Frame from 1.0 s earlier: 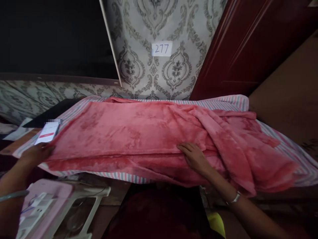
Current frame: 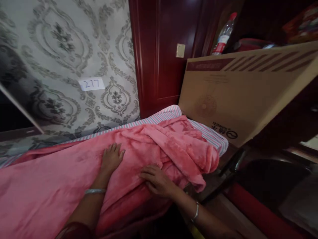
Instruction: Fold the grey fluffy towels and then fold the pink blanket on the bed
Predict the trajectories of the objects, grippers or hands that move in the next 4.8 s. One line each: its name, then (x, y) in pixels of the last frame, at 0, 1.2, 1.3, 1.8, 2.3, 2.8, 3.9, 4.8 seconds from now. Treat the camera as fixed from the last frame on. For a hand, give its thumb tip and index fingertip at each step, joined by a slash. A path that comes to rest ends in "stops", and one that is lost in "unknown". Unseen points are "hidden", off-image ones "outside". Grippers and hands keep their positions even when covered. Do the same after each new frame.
pink fleece blanket: (107, 174) (113, 175) (113, 175) (113, 178) (110, 182) (115, 177) (105, 181) (103, 181)
left hand: (121, 151)/(119, 145) (122, 150)/(120, 145) (122, 150)/(120, 145) (127, 150)/(128, 151) (152, 171)/(149, 169) (152, 156)/(157, 154) (115, 191)/(119, 188) (116, 183)/(115, 182)
right hand: (149, 180)/(139, 176) (211, 107)/(214, 110) (206, 112)/(209, 115) (168, 148)/(165, 148) (155, 191)/(148, 185) (195, 159)/(188, 155) (161, 138)/(163, 137) (193, 136)/(192, 134)

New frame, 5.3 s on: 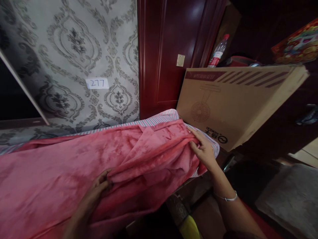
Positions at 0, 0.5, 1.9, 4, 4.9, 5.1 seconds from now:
pink fleece blanket: (102, 173) (96, 180) (137, 147) (147, 143) stops
left hand: (115, 180)/(116, 171) (113, 171)/(114, 175) (140, 123)/(140, 125) (122, 118)/(119, 121) (136, 124)/(135, 126) (135, 125)/(133, 127)
right hand: (190, 141)/(185, 131) (197, 150)/(192, 145) (197, 99)/(198, 98) (197, 103)/(198, 104) (184, 115)/(185, 115) (182, 116)/(182, 115)

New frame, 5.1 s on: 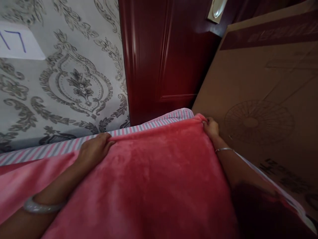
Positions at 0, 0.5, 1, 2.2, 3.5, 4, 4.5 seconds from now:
pink fleece blanket: (137, 185) (134, 183) (132, 183) (127, 191) hidden (116, 215) (109, 225)
right hand: (203, 123)/(203, 121) (197, 127)/(193, 122) (200, 128)/(196, 125) (253, 169)/(253, 169) unknown

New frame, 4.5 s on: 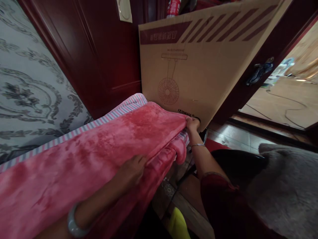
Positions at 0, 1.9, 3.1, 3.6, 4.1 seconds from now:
pink fleece blanket: (92, 173) hidden (117, 153) (131, 146) (135, 146)
left hand: (139, 169)/(148, 165) (90, 204)/(102, 189) (130, 112)/(128, 118) (148, 102)/(147, 105) (146, 105)/(146, 101)

